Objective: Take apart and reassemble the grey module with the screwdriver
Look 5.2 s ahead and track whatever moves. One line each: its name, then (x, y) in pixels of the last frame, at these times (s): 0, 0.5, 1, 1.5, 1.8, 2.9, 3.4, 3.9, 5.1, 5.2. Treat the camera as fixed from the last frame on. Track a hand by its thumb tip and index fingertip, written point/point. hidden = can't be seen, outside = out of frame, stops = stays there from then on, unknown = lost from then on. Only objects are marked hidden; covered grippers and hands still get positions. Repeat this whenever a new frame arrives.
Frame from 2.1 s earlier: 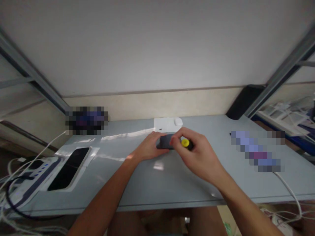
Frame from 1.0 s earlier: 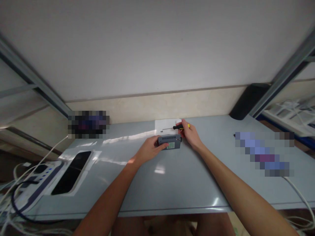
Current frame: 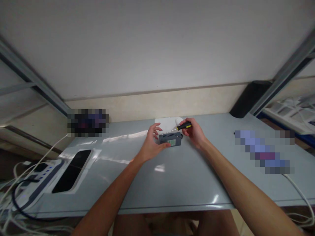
grey module: (170, 139) (171, 140) (171, 140) (172, 140) (173, 139) (173, 139) (173, 139) (176, 138) stops
black and yellow screwdriver: (181, 127) (181, 129) (182, 127) (181, 126) (178, 127) (183, 125) (201, 122) (201, 124) (199, 124) (197, 124)
left hand: (171, 144)/(160, 125) (165, 140)/(162, 135) (164, 140)/(163, 139) (165, 141)/(163, 143) (161, 136)/(163, 138) (158, 135)/(162, 129) (158, 130)/(163, 129) (176, 140)/(179, 137) (177, 140)/(185, 136) (176, 141)/(185, 136)
right hand: (186, 118)/(181, 125) (185, 120)/(180, 126) (187, 119)/(182, 125) (187, 118)/(180, 123) (182, 120)/(177, 125) (190, 116)/(182, 123) (210, 109)/(204, 119) (208, 111)/(203, 120) (207, 113)/(201, 121) (205, 114)/(200, 122)

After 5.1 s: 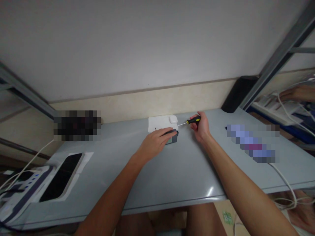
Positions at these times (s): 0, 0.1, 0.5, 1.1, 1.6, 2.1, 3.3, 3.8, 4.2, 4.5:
grey module: (171, 137) (171, 137) (171, 137) (165, 141) (166, 143) (167, 141) (166, 135) stops
black and yellow screwdriver: (190, 121) (189, 121) (189, 121) (184, 122) (171, 124) (171, 124) (178, 123) (178, 123) stops
left hand: (169, 139)/(177, 134) (168, 140)/(177, 134) (170, 141)/(176, 132) (161, 135)/(158, 136) (161, 138)/(160, 133) (162, 150)/(163, 139) (157, 129)/(160, 132) (157, 129)/(160, 132) (158, 130)/(160, 133) (158, 132)/(160, 135)
right hand: (198, 110)/(193, 118) (196, 111)/(191, 119) (196, 112)/(190, 118) (191, 112)/(184, 119) (175, 117)/(169, 122) (176, 117)/(170, 122) (183, 114)/(176, 121) (182, 114)/(176, 121) (183, 114)/(177, 121) (185, 113)/(179, 119)

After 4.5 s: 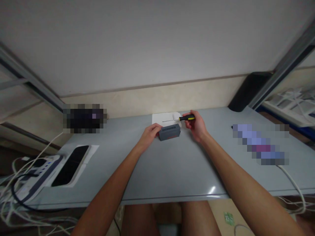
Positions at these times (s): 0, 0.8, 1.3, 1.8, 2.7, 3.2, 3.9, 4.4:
grey module: (169, 132) (169, 136) (169, 139) (168, 139) (170, 134) (167, 146) (167, 137) (168, 137)
black and yellow screwdriver: (183, 118) (172, 123) (175, 122) (180, 122) (187, 116) (200, 117) (192, 120) (192, 120)
tiny black screw: hidden hidden hidden (162, 122) (166, 118) (177, 124) hidden hidden
left hand: (161, 127)/(163, 131) (164, 131)/(162, 135) (161, 131)/(164, 134) (162, 131)/(161, 136) (163, 132)/(169, 131) (160, 132)/(165, 137) (169, 135)/(169, 129) (171, 135)/(171, 130)
right hand: (190, 109)/(183, 115) (176, 116)/(171, 122) (181, 114)/(174, 120) (186, 114)/(179, 120) (197, 107)/(188, 114) (208, 104)/(202, 113) (198, 109)/(193, 117) (197, 110)/(191, 118)

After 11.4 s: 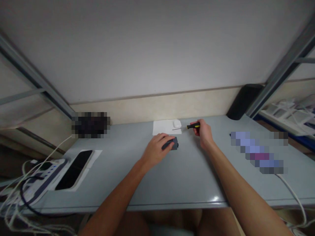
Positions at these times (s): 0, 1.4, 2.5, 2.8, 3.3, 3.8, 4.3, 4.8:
grey module: (170, 144) (169, 143) (170, 143) (169, 142) (168, 143) (168, 143) (168, 143) (165, 151)
black and yellow screwdriver: (190, 127) (180, 139) (183, 132) (183, 132) (188, 129) (188, 128) (188, 128) (184, 130)
left hand: (173, 144)/(176, 139) (162, 137)/(165, 137) (166, 140)/(168, 139) (164, 138)/(165, 139) (156, 128)/(157, 130) (159, 132)/(160, 132) (158, 130)/(158, 134) (163, 146)/(165, 139)
right hand: (198, 120)/(191, 124) (177, 133)/(174, 143) (190, 123)/(182, 130) (190, 123)/(182, 129) (197, 121)/(188, 126) (197, 121)/(188, 125) (196, 120)/(189, 124) (190, 117)/(184, 126)

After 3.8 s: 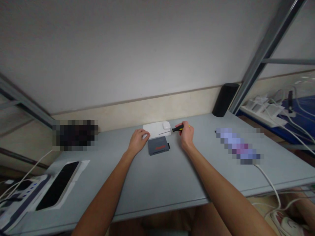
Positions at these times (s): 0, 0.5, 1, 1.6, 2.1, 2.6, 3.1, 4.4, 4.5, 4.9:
grey module: (158, 146) (158, 146) (156, 154) (144, 158) (144, 158) (145, 159) (147, 157) stops
black and yellow screwdriver: (176, 129) (175, 129) (171, 131) (164, 143) (160, 147) (163, 143) (164, 142) (166, 137) (165, 137) (162, 135)
left hand: (149, 135)/(150, 135) (147, 133)/(147, 137) (152, 149)/(155, 142) (147, 147)/(149, 144) (148, 153)/(151, 144) (148, 153)/(151, 146) (153, 149)/(154, 151) (150, 146)/(153, 152) stops
right hand: (183, 122)/(176, 126) (182, 121)/(176, 126) (175, 119)/(171, 128) (163, 128)/(163, 139) (158, 133)/(158, 143) (162, 130)/(161, 140) (164, 130)/(162, 138) (169, 125)/(166, 132) (167, 124)/(166, 128) (166, 125)/(162, 123)

